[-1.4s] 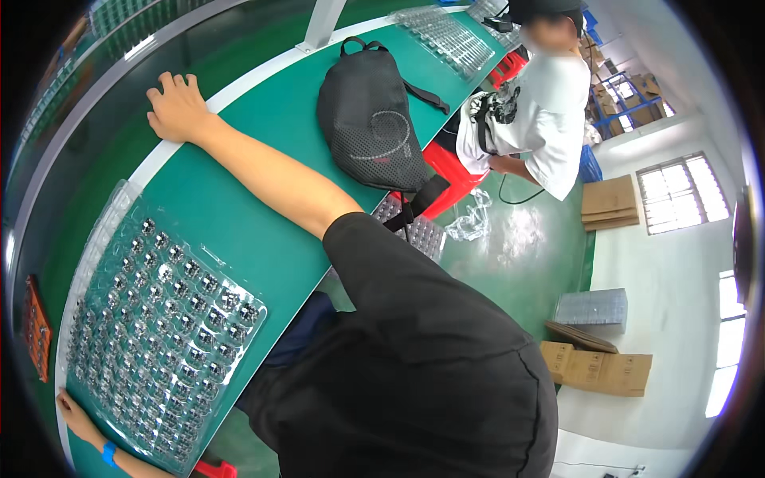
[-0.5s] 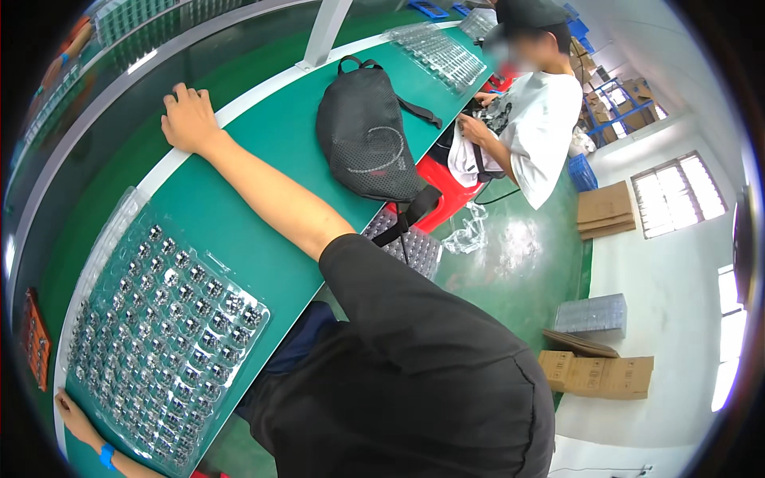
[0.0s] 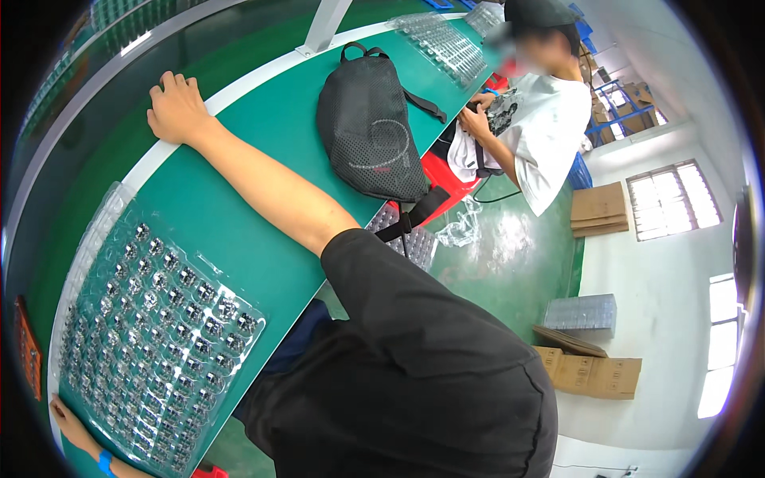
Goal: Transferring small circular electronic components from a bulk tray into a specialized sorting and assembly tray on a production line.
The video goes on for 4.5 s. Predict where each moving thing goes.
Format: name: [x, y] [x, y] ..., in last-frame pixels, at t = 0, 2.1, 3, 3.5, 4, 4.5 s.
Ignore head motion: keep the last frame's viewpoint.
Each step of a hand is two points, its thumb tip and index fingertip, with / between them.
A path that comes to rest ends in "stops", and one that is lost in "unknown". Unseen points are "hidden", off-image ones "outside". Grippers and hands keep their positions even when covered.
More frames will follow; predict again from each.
right hand: [148, 115]/[156, 103] [153, 114]/[155, 100] [148, 117]/[150, 109] [144, 123]/[154, 118] [165, 119]/[164, 120] [166, 121]/[166, 121]

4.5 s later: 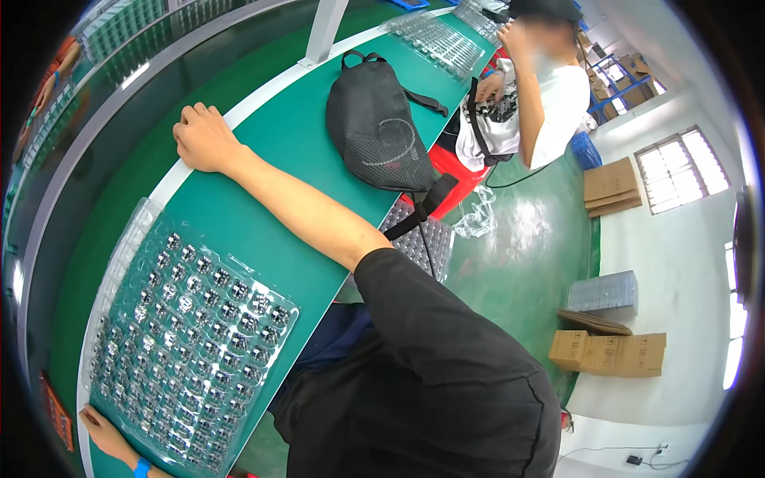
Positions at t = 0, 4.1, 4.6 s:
left hand: [85, 405]/[87, 407] [91, 415]/[88, 413] [109, 400]/[113, 404]

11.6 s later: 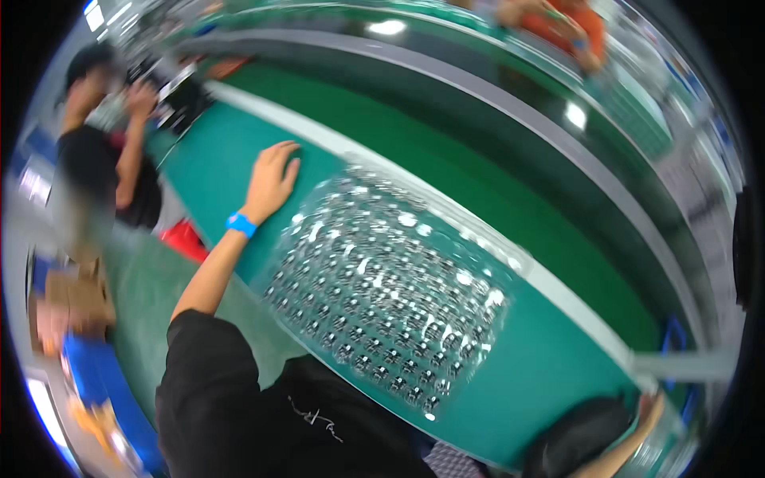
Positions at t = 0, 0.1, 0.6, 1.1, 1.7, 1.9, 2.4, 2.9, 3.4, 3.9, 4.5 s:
blue plastic assembly tray: [673, 347] [673, 347] [673, 347] [680, 321] [687, 329] [692, 375] [649, 444] [566, 365] [575, 368] [560, 369] [548, 361]
left hand: [286, 164]/[284, 148] [274, 189]/[270, 171] [197, 224]/[185, 225] [192, 224]/[184, 222] [193, 223]/[187, 223] [204, 221]/[188, 216] [267, 214]/[275, 215] [287, 232]/[285, 221] [278, 232]/[276, 222] [330, 289]/[326, 284] unknown
right hand: [660, 357]/[653, 354] [679, 373]/[673, 370] [675, 355]/[668, 358] [674, 347]/[670, 346] [680, 361]/[676, 359] [683, 400]/[680, 397] [640, 469]/[639, 463] [599, 415]/[598, 411] [569, 395]/[568, 393] [554, 388]/[550, 388] [548, 395]/[537, 398]

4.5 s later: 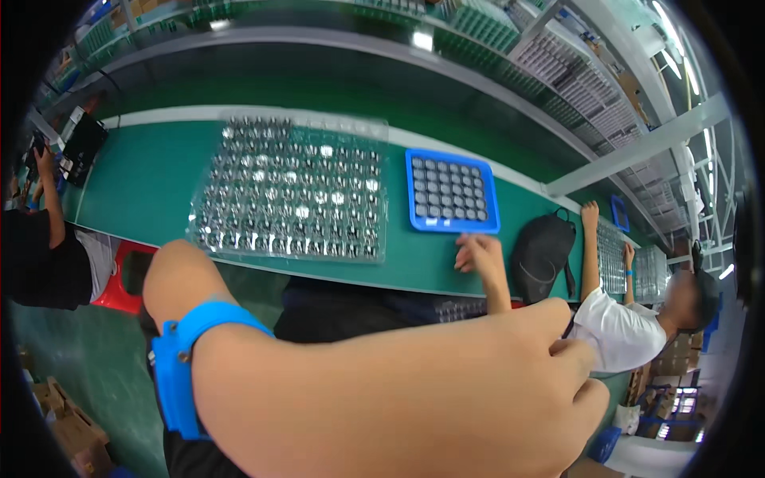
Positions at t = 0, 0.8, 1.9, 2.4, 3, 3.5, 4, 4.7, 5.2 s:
small round circuit board: hidden [361, 154] [418, 155] stops
small round circuit board: hidden [373, 158] [430, 158] stops
small round circuit board: hidden hidden hidden hidden hidden [326, 149] [358, 138] [417, 167] [416, 167]
small round circuit board: hidden hidden hidden hidden hidden [341, 151] [410, 139] [427, 170] [424, 169]
left hand: [495, 390]/[520, 359] [357, 157]/[354, 150] [415, 153]/[415, 147] [415, 158]/[415, 153] [413, 158]/[411, 152] [323, 152]/[326, 142] [353, 142]/[350, 136] [411, 168]/[413, 162] [412, 168]/[410, 163]
right hand: [465, 231]/[459, 240] [375, 157]/[377, 153] [442, 159]/[440, 153] [432, 158]/[430, 154] [425, 161]/[425, 156] [352, 156]/[354, 147] [411, 141]/[411, 138] [433, 170]/[434, 166] [430, 172]/[432, 167]

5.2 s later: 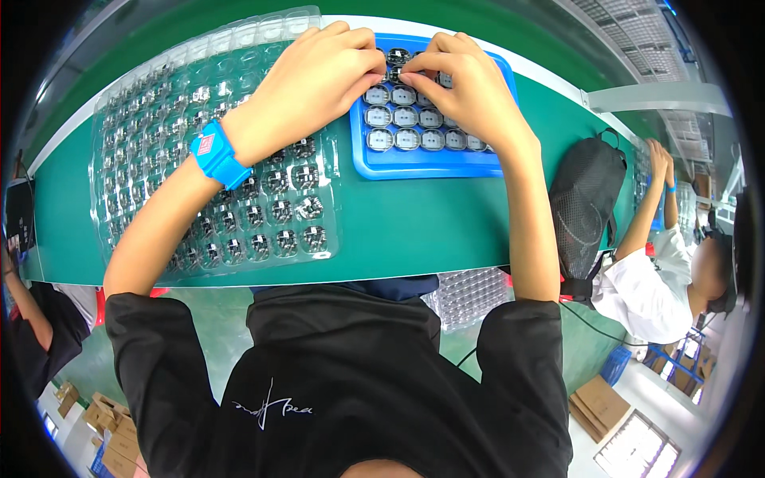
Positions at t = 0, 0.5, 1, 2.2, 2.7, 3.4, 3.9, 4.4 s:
small round circuit board: hidden [278, 99] [350, 79] [381, 95] [385, 94] [385, 94] [385, 94] hidden
small round circuit board: hidden [302, 95] [405, 86] [403, 96] stops
small round circuit board: hidden hidden hidden hidden hidden [221, 105] [382, 118] [387, 118]
small round circuit board: hidden hidden hidden hidden hidden [242, 95] [408, 117] [408, 117]
left hand: [374, 78]/[370, 70] [264, 111]/[261, 96] [332, 87]/[323, 74] [371, 91]/[367, 76] [236, 106]/[233, 94] [212, 108]/[209, 100] [366, 120]/[365, 108] [375, 118]/[378, 107]
right hand: [410, 79]/[412, 71] [306, 95]/[311, 83] [415, 90]/[417, 78] [417, 98]/[418, 87] [417, 101]/[417, 88] [262, 87]/[272, 77] [429, 117]/[429, 107] [424, 121]/[424, 109]

